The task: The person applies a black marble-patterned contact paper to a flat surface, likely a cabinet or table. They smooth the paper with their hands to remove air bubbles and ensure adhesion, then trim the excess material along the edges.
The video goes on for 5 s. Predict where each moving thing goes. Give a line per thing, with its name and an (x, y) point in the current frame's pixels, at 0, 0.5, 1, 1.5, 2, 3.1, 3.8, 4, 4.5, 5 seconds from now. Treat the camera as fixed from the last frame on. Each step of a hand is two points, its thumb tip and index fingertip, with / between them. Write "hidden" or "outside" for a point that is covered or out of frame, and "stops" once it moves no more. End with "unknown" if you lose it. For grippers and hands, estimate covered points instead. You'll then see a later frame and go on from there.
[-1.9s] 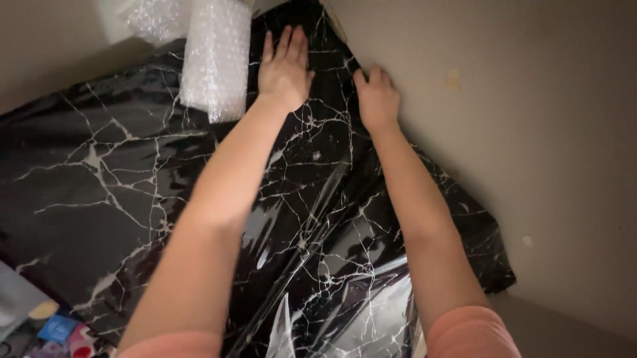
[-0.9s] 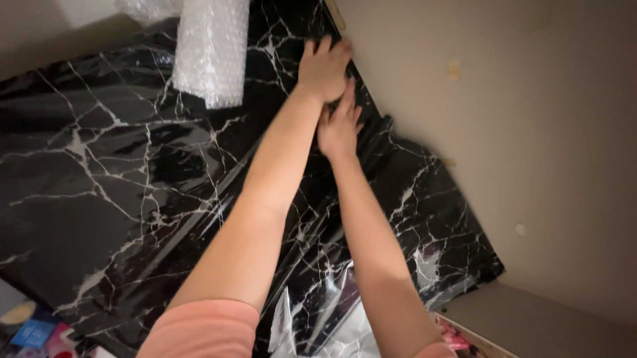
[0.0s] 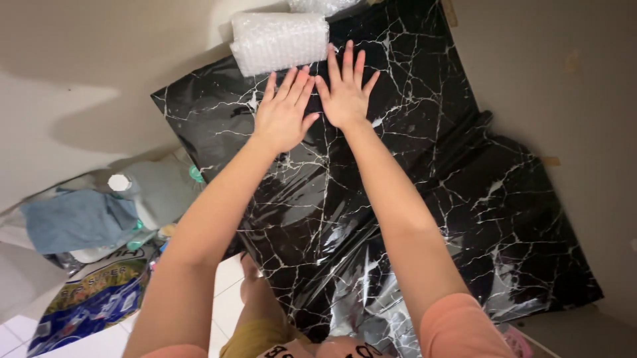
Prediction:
black marble-patterned contact paper: (363, 184) (352, 187) (344, 199) (344, 199) (348, 147) (418, 240) (426, 266) (420, 246) (410, 243) (410, 237)
bubble wrap roll: (281, 43) (267, 44) (319, 129) (304, 82) stops
white backing paper: hidden hidden hidden hidden (443, 286) (429, 357) (456, 325) (456, 318) (415, 323) (412, 343)
left hand: (317, 113)/(312, 77) (314, 95)/(313, 73) (318, 136)/(305, 107) (281, 134)/(280, 119) (326, 178)/(327, 159) (463, 327)/(471, 311) (465, 317)/(483, 303) (462, 312)/(480, 302) (456, 303)/(474, 293) (454, 305)/(475, 293)
right hand: (318, 79)/(338, 47) (314, 99)/(326, 65) (363, 92)/(370, 74) (421, 195)/(440, 180) (422, 288)/(427, 291) (449, 350)/(451, 351) (479, 337)/(498, 310) (466, 352)/(486, 329) outside outside

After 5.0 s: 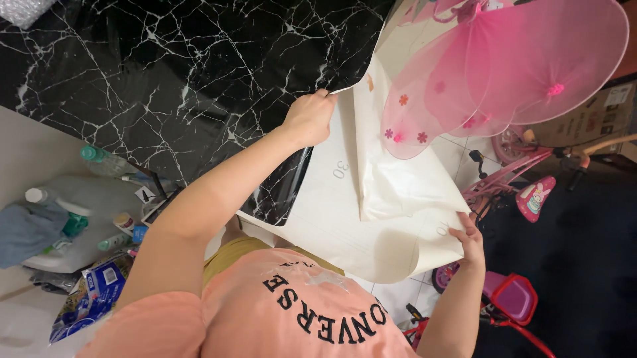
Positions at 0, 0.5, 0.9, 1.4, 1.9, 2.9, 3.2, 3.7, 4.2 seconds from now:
black marble-patterned contact paper: (174, 70) (170, 66) (173, 63) (180, 64) (159, 32) (164, 26) (168, 15) outside outside
white backing paper: (373, 199) (382, 201) (395, 220) (345, 199) (312, 197) (331, 180) (329, 186) (323, 175) (315, 197)
left hand: (317, 121)/(330, 99) (314, 128)/(336, 100) (317, 126)/(339, 101) (324, 135)/(341, 112) (323, 148)/(334, 119) (358, 35)/(351, 35) (359, 33)/(352, 34) (355, 31)/(349, 31) (352, 41)/(347, 41)
right hand: (450, 231)/(456, 210) (468, 238)/(473, 220) (500, 275)/(504, 259) (390, 161)/(389, 154) (353, 123)/(335, 115) (346, 113)/(351, 104) (352, 79)/(361, 64) (404, 101)/(401, 90) (414, 114)/(407, 103)

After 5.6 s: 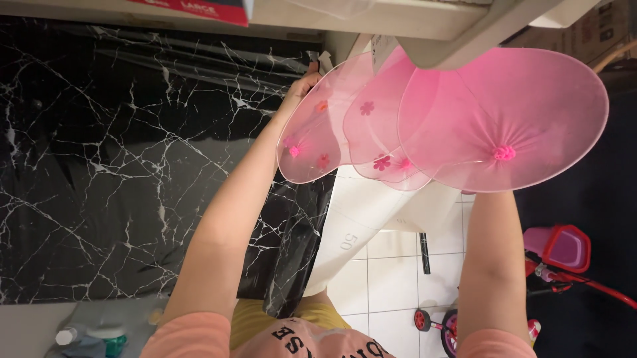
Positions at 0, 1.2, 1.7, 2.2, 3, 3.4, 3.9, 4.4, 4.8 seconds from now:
black marble-patterned contact paper: (134, 164) (146, 178) (149, 183) (144, 199) (159, 214) (142, 209) (140, 210) (129, 188) (136, 181)
white backing paper: (368, 219) (508, 281) (478, 294) (412, 283) stops
left hand: (333, 89)/(333, 91) (298, 84)/(302, 66) (299, 87)/(308, 87) (297, 83)/(303, 82) (277, 56)/(274, 50) (251, 42)/(245, 37) (271, 40)/(267, 35) (269, 36)/(265, 28) (272, 37)/(267, 30)
right hand: (493, 106)/(464, 106) (611, 327)/(618, 340) (492, 252)/(493, 243) (306, 118)/(310, 102) (318, 118)/(320, 123) (316, 123)/(319, 126) (322, 126)/(323, 128) (306, 116)/(310, 120) (293, 135)/(304, 112)

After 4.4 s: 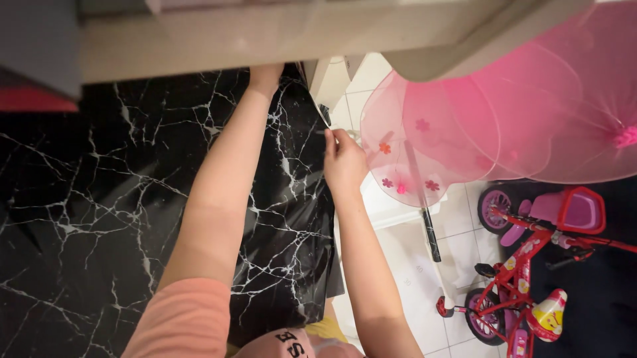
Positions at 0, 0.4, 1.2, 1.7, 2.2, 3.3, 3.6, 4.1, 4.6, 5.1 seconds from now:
black marble-patterned contact paper: (129, 209) (137, 201) (124, 171) (101, 183) (105, 189) (140, 186) (136, 188) (144, 166) (135, 164) (124, 164)
left hand: (283, 38)/(277, 29) (285, 39)/(279, 31) (305, 11)/outside outside (298, 31)/(297, 21) (319, 53)/(321, 47) (303, 66)/(304, 49) (251, 55)/(247, 51) (172, 41)/(169, 35) (164, 53)/(164, 42)
right hand: (328, 133)/(330, 136) (313, 153)/(325, 129) (305, 198)/(318, 170) (300, 237)/(304, 226) (319, 258)/(317, 239) (288, 46)/(291, 43) (305, 43)/(302, 39) (307, 41)/(302, 33) (307, 43)/(295, 28) (300, 52)/(301, 52)

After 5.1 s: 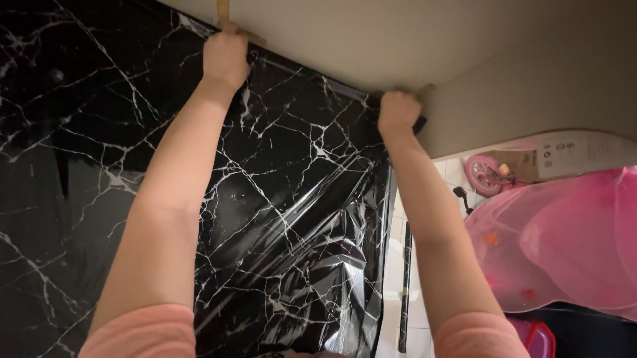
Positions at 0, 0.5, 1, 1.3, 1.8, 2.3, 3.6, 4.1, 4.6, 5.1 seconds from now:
black marble-patterned contact paper: (159, 189) (147, 181) (157, 195) (176, 207) (148, 228) (141, 234) (123, 235) (168, 217) (149, 212) (234, 231)
left hand: (239, 59)/(243, 47) (232, 56)/(233, 41) (351, 128)/(360, 109) (351, 134)/(359, 110) (316, 123)/(324, 111) (313, 122)/(324, 108) (320, 117)/(318, 91) (316, 114)/(312, 83) (330, 329)/(325, 309) (334, 315)/(324, 303)
right hand: (392, 109)/(391, 108) (383, 106)/(386, 98) (386, 104)/(389, 88) (368, 181)/(377, 177) (332, 173)/(329, 171) (324, 148)/(320, 154) (384, 162)/(381, 155) (328, 254)/(327, 246) (360, 235)/(355, 233) (376, 238)/(377, 240)

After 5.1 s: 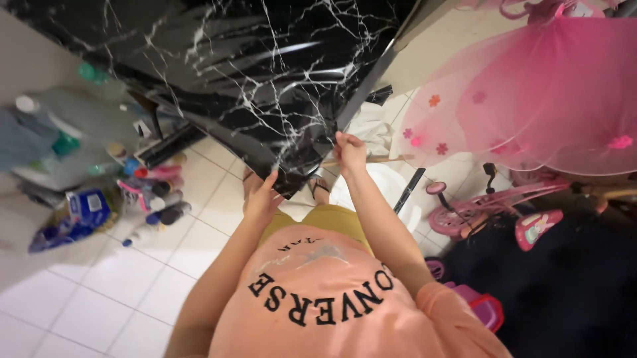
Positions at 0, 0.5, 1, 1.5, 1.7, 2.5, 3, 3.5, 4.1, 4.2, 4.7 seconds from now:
black marble-patterned contact paper: (219, 50) (264, 93) (264, 91) (266, 97) (260, 100) (267, 105) (269, 110) (268, 107) (263, 109) (264, 111) (278, 111)
left hand: (274, 176)/(266, 172) (296, 192)/(289, 181) (289, 192)/(288, 188) (287, 192)/(287, 190) (285, 193)/(285, 190) (287, 194)/(284, 195) (289, 197)/(285, 197) (291, 198)/(287, 198) (292, 199)/(290, 198) stops
right hand: (336, 133)/(336, 137) (339, 137)/(340, 140) (342, 135)/(337, 135) (345, 109)/(345, 111) (350, 98)/(349, 102) (351, 104)/(350, 109) (347, 113)/(345, 109) (350, 113)/(350, 110) (357, 106)/(350, 109) (356, 99)/(347, 105) (370, 87)/(345, 89)

